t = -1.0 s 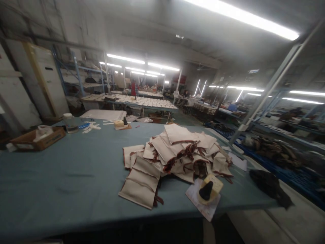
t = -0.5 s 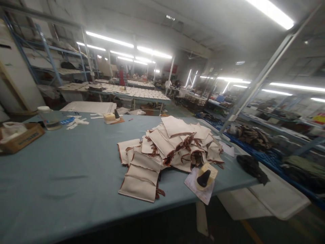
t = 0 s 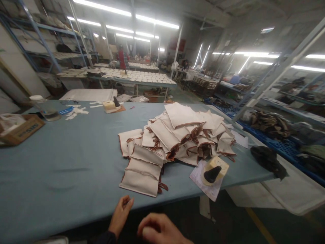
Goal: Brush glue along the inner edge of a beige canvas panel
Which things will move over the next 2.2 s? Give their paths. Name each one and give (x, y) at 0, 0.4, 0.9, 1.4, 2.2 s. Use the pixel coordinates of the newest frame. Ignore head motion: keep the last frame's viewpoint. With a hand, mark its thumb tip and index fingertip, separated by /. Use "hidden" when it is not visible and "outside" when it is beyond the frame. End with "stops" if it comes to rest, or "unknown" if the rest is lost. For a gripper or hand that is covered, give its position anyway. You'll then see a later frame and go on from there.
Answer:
beige canvas panel with brown trim: (143, 171) (144, 173) (138, 180) (129, 177) (148, 187)
left hand: (132, 198)/(129, 197) (128, 178)/(121, 179) (122, 174)/(120, 180) (105, 162)/(103, 169) (122, 153)/(124, 153)

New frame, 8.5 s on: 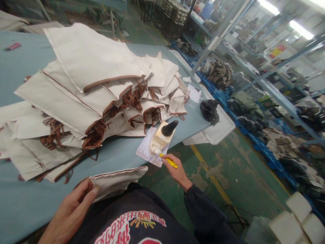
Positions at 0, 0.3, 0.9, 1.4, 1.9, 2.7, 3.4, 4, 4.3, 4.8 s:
beige canvas panel with brown trim: (117, 182) (112, 187) (107, 203) (73, 212) outside outside outside outside outside hidden
yellow-handled glue brush: (167, 159) (170, 170) (151, 179) (117, 228) hidden hidden outside outside outside hidden
left hand: (98, 185)/(96, 191) (94, 192)/(94, 194) (72, 226)/(90, 220) outside outside outside outside outside outside unknown
right hand: (164, 160)/(162, 160) (171, 167)/(169, 167) (161, 166)/(153, 172) (118, 219)/(119, 214) unknown

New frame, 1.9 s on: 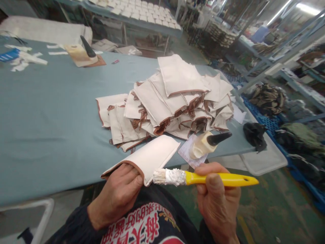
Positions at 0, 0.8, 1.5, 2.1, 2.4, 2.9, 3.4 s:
beige canvas panel with brown trim: (146, 158) (138, 155) (146, 154) (143, 157) (145, 171) (143, 196) (119, 196)
yellow-handled glue brush: (203, 179) (180, 175) (182, 175) (169, 159) (176, 159) (180, 191) (152, 175)
left hand: (138, 177)/(150, 182) (127, 172)/(136, 181) (137, 172)/(146, 178) (137, 170)/(145, 179) (138, 170)/(139, 174) (131, 182)/(135, 181) (112, 184)/(130, 174)
right hand: (205, 171)/(194, 176) (176, 164)/(174, 176) (179, 157)/(179, 172) (175, 142)/(170, 155) (182, 143)/(175, 156) (161, 188)/(159, 188) (142, 173)/(137, 169)

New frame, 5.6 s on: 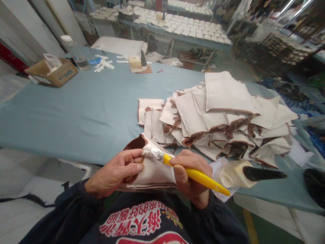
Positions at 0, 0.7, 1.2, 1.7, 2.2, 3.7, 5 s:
beige canvas panel with brown trim: (151, 169) (167, 175) (162, 173) (119, 168) (109, 151) (119, 155) (113, 153)
yellow-handled glue brush: (183, 169) (195, 162) (190, 142) (158, 159) (121, 177) (151, 135) (130, 149)
left hand: (150, 168)/(154, 165) (163, 168)/(163, 168) (147, 174)/(152, 172) (113, 174)/(108, 186) (101, 166)/(102, 176) (114, 146)/(128, 148) (106, 157)/(107, 165)
right hand: (176, 164)/(170, 166) (187, 164)/(181, 159) (183, 138)/(178, 136) (150, 149)/(147, 152) (119, 165)/(116, 169) (143, 134)/(140, 132) (125, 141)/(123, 150)

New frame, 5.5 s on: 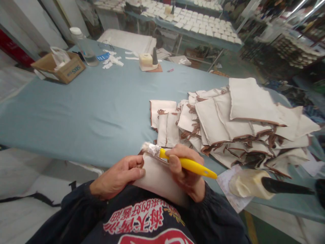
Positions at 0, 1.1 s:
beige canvas panel with brown trim: (158, 179) (168, 167)
yellow-handled glue brush: (178, 161) (204, 159)
left hand: (150, 172)/(156, 172) (154, 161)/(157, 160)
right hand: (175, 158)/(171, 164) (197, 155)/(192, 157)

